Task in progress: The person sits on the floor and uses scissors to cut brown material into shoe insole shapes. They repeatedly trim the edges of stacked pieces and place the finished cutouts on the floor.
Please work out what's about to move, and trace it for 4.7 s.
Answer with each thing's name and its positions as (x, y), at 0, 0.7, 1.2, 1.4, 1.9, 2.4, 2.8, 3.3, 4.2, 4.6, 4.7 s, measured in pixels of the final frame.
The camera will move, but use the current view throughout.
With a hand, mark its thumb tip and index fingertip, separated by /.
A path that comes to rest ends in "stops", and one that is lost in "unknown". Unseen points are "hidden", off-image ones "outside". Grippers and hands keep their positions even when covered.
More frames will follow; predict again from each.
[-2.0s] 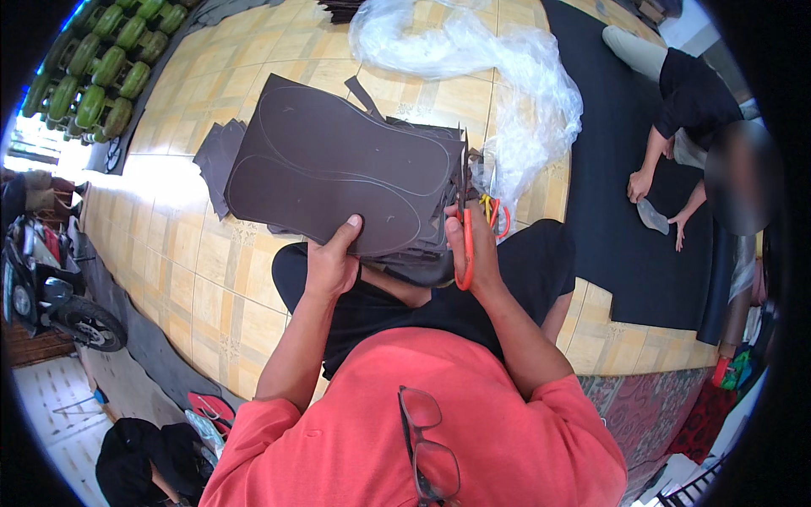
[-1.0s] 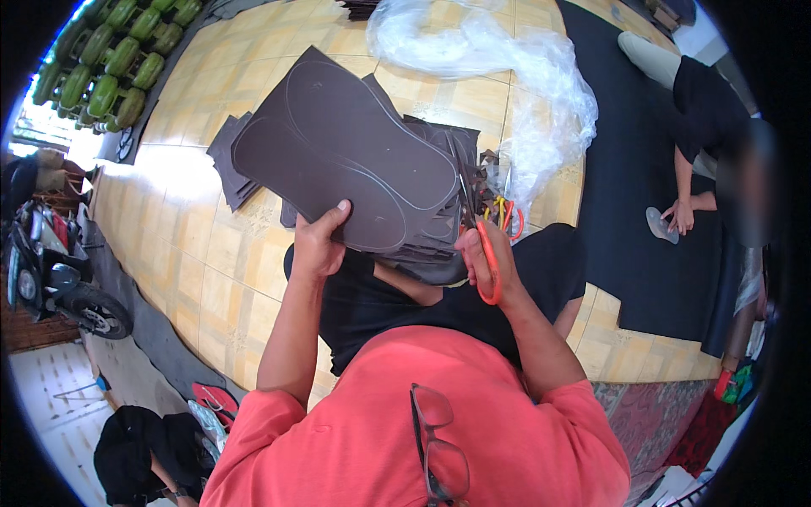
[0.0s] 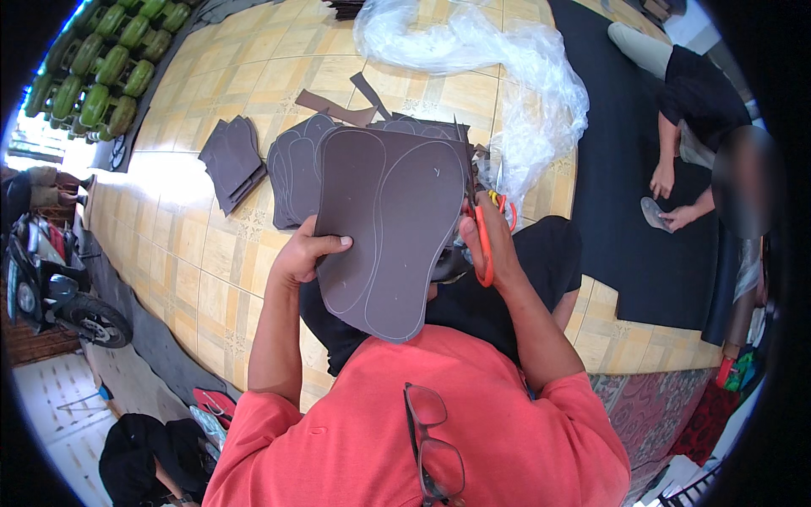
orange-handled scissors: (476, 213) (478, 225) (486, 229) (503, 225) (467, 231) (485, 217) (488, 214) (490, 214) (473, 214) stops
brown sheet with insole outlines: (385, 228) (379, 235) (359, 236) (339, 211) (312, 163) stops
brown sheet with insole outlines: (428, 131) (428, 131) (428, 131) (428, 131) (428, 131) (416, 176) (430, 173) (430, 177) (360, 142) (350, 150) (344, 150)
left hand: (348, 243)/(349, 218) (345, 243)/(348, 221) (335, 237)/(344, 218) (322, 218)/(321, 202) (383, 214)/(381, 210) (398, 212)/(368, 193) (393, 185)/(374, 170) (389, 182)/(376, 175) (361, 194)/(345, 171) (363, 202)/(352, 180) (356, 197)/(345, 177)
right hand: (460, 217)/(471, 212) (463, 227)/(475, 233) (480, 230)/(474, 245) (495, 226)/(489, 240) (459, 242)/(482, 237) (476, 221)/(485, 238) (478, 220)/(486, 238) (479, 219)/(486, 237) (461, 220)/(464, 221) (457, 211)/(460, 220) (460, 214)/(458, 226)

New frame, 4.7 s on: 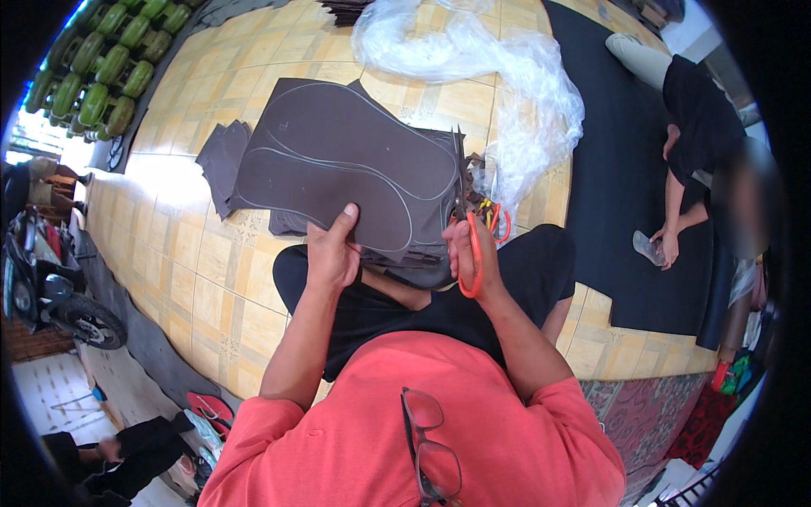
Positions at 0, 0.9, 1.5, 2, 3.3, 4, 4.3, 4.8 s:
orange-handled scissors: (465, 222) (470, 228) (475, 241) (501, 209) (459, 225) (465, 235) (475, 220) (486, 234)
brown sheet with insole outlines: (342, 166) (376, 230) (368, 245) (376, 227) (336, 170) (343, 170) (386, 228) (376, 239)
left hand: (352, 205)/(341, 185) (339, 239)/(346, 220) (331, 244)/(341, 224) (331, 219)/(357, 217) (344, 217)/(337, 195) (325, 197)/(324, 180) (350, 241)/(353, 220) (341, 244)/(350, 219)
right hand: (455, 223)/(453, 235) (453, 236)/(470, 238) (462, 247)/(473, 257) (471, 223)/(469, 214) (445, 229)/(451, 233) (457, 242)/(452, 254) (458, 227)/(469, 230) (468, 240)/(473, 249)

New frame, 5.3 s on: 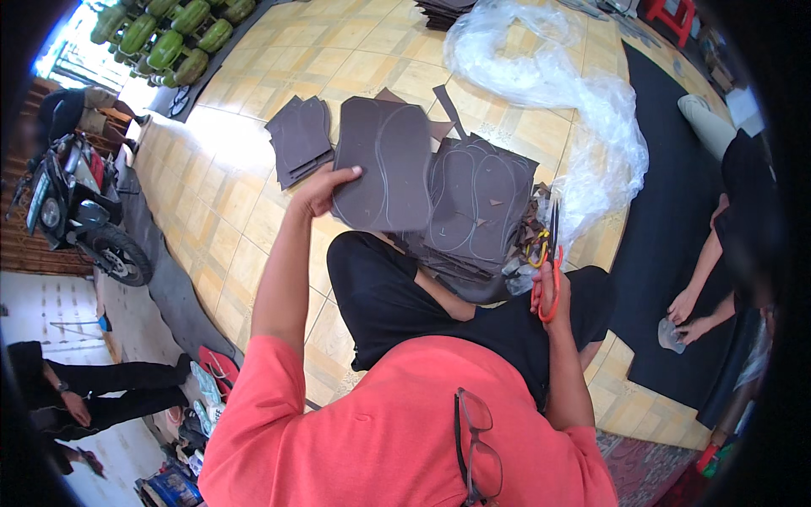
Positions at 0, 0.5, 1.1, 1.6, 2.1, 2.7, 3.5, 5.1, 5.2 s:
orange-handled scissors: (551, 261) (551, 253) (550, 253) (525, 245) (528, 248) (537, 243) (536, 257) (526, 254) (525, 254)
brown sheet with insole outlines: (476, 200) (479, 201) (483, 177) (437, 142) (441, 147) (467, 213) (452, 235) (434, 166) (434, 163)
left hand: (359, 170)/(362, 163) (452, 231)/(432, 213) (450, 189)/(437, 179) (431, 196)/(424, 171) (431, 198)/(422, 174) (411, 226)/(419, 210) (395, 239)/(407, 227) (432, 220)/(427, 199) (429, 218)/(425, 196)
right hand: (547, 262)/(536, 281) (542, 256)/(532, 274) (539, 256)/(534, 272) (516, 250)/(515, 255) (515, 248)/(514, 260) (525, 246)/(527, 249) (522, 260)/(534, 273) (518, 254)/(510, 264) (519, 255)/(509, 265)

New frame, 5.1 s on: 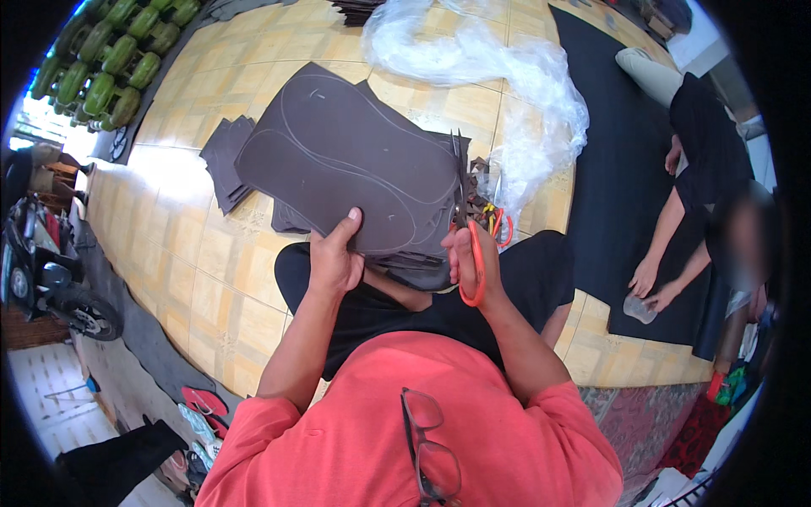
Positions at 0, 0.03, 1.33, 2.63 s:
orange-handled scissors: (465, 228) (464, 228) (458, 237) (471, 259)
brown sheet with insole outlines: (345, 158) (344, 156) (355, 151) (395, 187)
left hand: (359, 213)/(353, 192) (356, 211)/(350, 190) (335, 201)/(331, 175) (376, 228)/(370, 204)
right hand: (455, 230)/(452, 241) (456, 230)/(451, 242) (443, 248)/(460, 250) (455, 242)/(452, 224)

